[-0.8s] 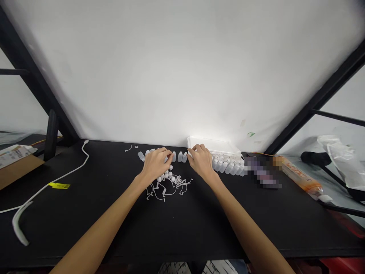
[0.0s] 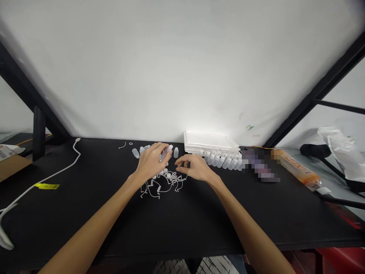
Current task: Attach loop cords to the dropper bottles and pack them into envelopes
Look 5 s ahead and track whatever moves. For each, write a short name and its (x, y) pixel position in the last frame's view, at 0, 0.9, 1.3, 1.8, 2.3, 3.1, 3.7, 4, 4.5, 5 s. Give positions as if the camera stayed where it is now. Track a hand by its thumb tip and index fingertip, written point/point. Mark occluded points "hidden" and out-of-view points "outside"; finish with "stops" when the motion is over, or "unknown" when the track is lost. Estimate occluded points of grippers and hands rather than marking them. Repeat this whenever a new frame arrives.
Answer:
translucent dropper bottle: (166, 152) (175, 155) (176, 156) (175, 156) (175, 158) (177, 157) (176, 155) (175, 156) (176, 155) (175, 153)
white loop cord: (179, 170) (186, 158) (185, 160) (184, 156) (182, 157) (183, 154) (185, 155) (185, 156) (188, 158) (183, 153)
left hand: (170, 151)/(169, 148) (177, 156)/(180, 152) (177, 158)/(182, 151) (178, 156)/(180, 149) (176, 153)/(179, 150) (178, 159)/(182, 149) (179, 157)/(184, 154) (179, 158)/(185, 154) (177, 157)/(184, 150) (174, 154)/(179, 149)
right hand: (177, 168)/(175, 166) (183, 152)/(182, 153) (183, 153)/(181, 152) (180, 156)/(175, 152) (178, 161)/(175, 161) (181, 157)/(177, 155) (181, 157)/(178, 153) (180, 157)/(180, 155) (182, 154)/(182, 152) (180, 156)/(182, 156)

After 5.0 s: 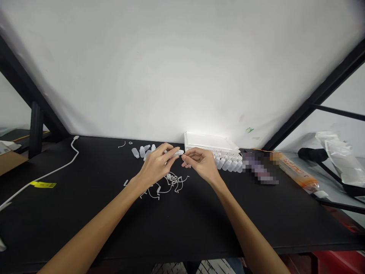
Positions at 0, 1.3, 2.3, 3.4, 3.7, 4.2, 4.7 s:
translucent dropper bottle: (177, 154) (178, 156) (177, 158) (178, 155) (178, 157) (178, 159) (166, 145)
white loop cord: (184, 154) (186, 156) (185, 158) (186, 156) (186, 157) (184, 158) (179, 146)
left hand: (175, 155)/(180, 149) (180, 158)/(185, 153) (181, 160)/(186, 157) (180, 158)/(185, 149) (180, 158)/(186, 154) (178, 159)/(186, 158) (170, 147)/(171, 142)

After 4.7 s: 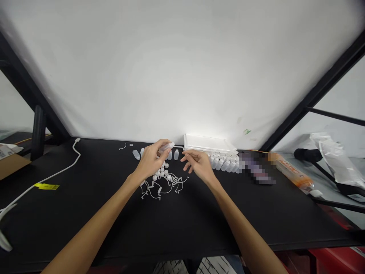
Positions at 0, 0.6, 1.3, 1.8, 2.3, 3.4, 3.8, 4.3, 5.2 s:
translucent dropper bottle: (167, 147) (162, 149) (174, 159) (175, 161) (177, 162) (183, 164) (181, 163) (181, 166) (179, 167)
white loop cord: (179, 148) (169, 154) hidden hidden hidden (191, 158) (195, 157) (187, 157) (188, 160)
white bottle cap: hidden (173, 163) (180, 156) (180, 158) (182, 160) (188, 164) (188, 163) (187, 165) (184, 166)
left hand: (170, 149)/(172, 144) (171, 149)/(167, 149) (181, 161)/(182, 162) (180, 162)/(183, 162) (181, 165)/(186, 160) (185, 166)/(191, 162) (186, 163)/(188, 162) (185, 167)/(189, 166) (183, 167)/(184, 171)
right hand: (184, 154)/(181, 154) (175, 160)/(172, 162) (182, 154)/(180, 154) (181, 155)/(179, 158) (183, 154)/(183, 164) (191, 163)/(189, 168) (189, 163)/(188, 168) (189, 163)/(188, 172) (191, 162)/(189, 161)

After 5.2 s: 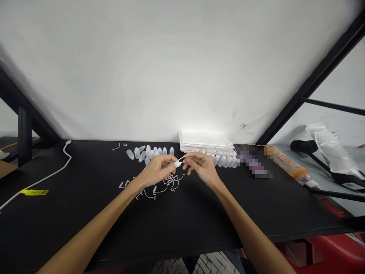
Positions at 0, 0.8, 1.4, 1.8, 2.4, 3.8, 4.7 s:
translucent dropper bottle: (173, 165) (172, 164) (172, 165) (173, 163) (238, 164) (237, 168) (237, 168)
translucent dropper bottle: (172, 151) (172, 151) (172, 151) (172, 151) (172, 151) (171, 153) (164, 154)
white bottle cap: (178, 164) (178, 164) (178, 163) (179, 162) (239, 158) hidden hidden
left hand: (177, 165)/(179, 169) (180, 163)/(178, 169) (180, 163)/(179, 169) (182, 162)/(182, 169) (179, 162)/(179, 160) (155, 147)/(158, 147) (167, 153)/(170, 149)
right hand: (185, 159)/(183, 158) (186, 160)/(183, 160) (184, 162)/(183, 163) (183, 161)/(182, 162) (239, 155)/(238, 156) (173, 149)/(171, 144) (178, 178)/(176, 176)

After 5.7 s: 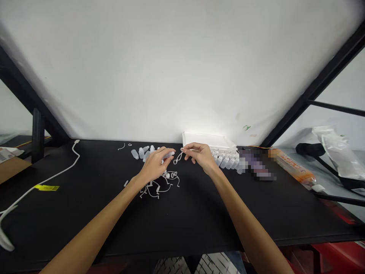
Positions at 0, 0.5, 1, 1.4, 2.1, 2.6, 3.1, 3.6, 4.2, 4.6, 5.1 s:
white loop cord: (179, 158) (178, 157) (189, 148) (185, 155) (178, 149) (178, 152) (180, 152) stops
right hand: (182, 150)/(183, 151) (182, 151)/(185, 152) (184, 147)/(183, 149) (178, 154)/(178, 154) (177, 154)/(172, 156) (176, 161)/(173, 157) (175, 159)/(171, 156) (175, 159)/(173, 157) (176, 155)/(175, 155) (177, 156)/(179, 155) (177, 155)/(176, 154)

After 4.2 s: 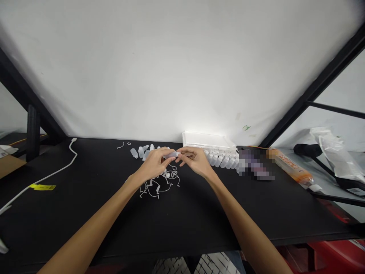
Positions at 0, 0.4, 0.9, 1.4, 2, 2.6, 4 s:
translucent dropper bottle: (172, 155) (173, 156) (174, 154) (175, 155) (168, 151) (164, 147) (174, 159)
white loop cord: (182, 154) (180, 154) (182, 153) (180, 153) (179, 145) (167, 160) (174, 148)
white bottle cap: hidden hidden hidden hidden hidden (168, 175) (179, 154)
left hand: (176, 156)/(179, 156) (175, 156)/(181, 153) (176, 155)/(180, 152) (175, 155)/(182, 152) (171, 152)/(173, 148) (168, 147)/(169, 137) (180, 161)/(176, 160)
right hand: (177, 155)/(175, 154) (178, 155)/(180, 154) (178, 155)/(176, 153) (179, 153)/(180, 155) (181, 149)/(180, 143) (172, 172)/(169, 175) (180, 153)/(180, 151)

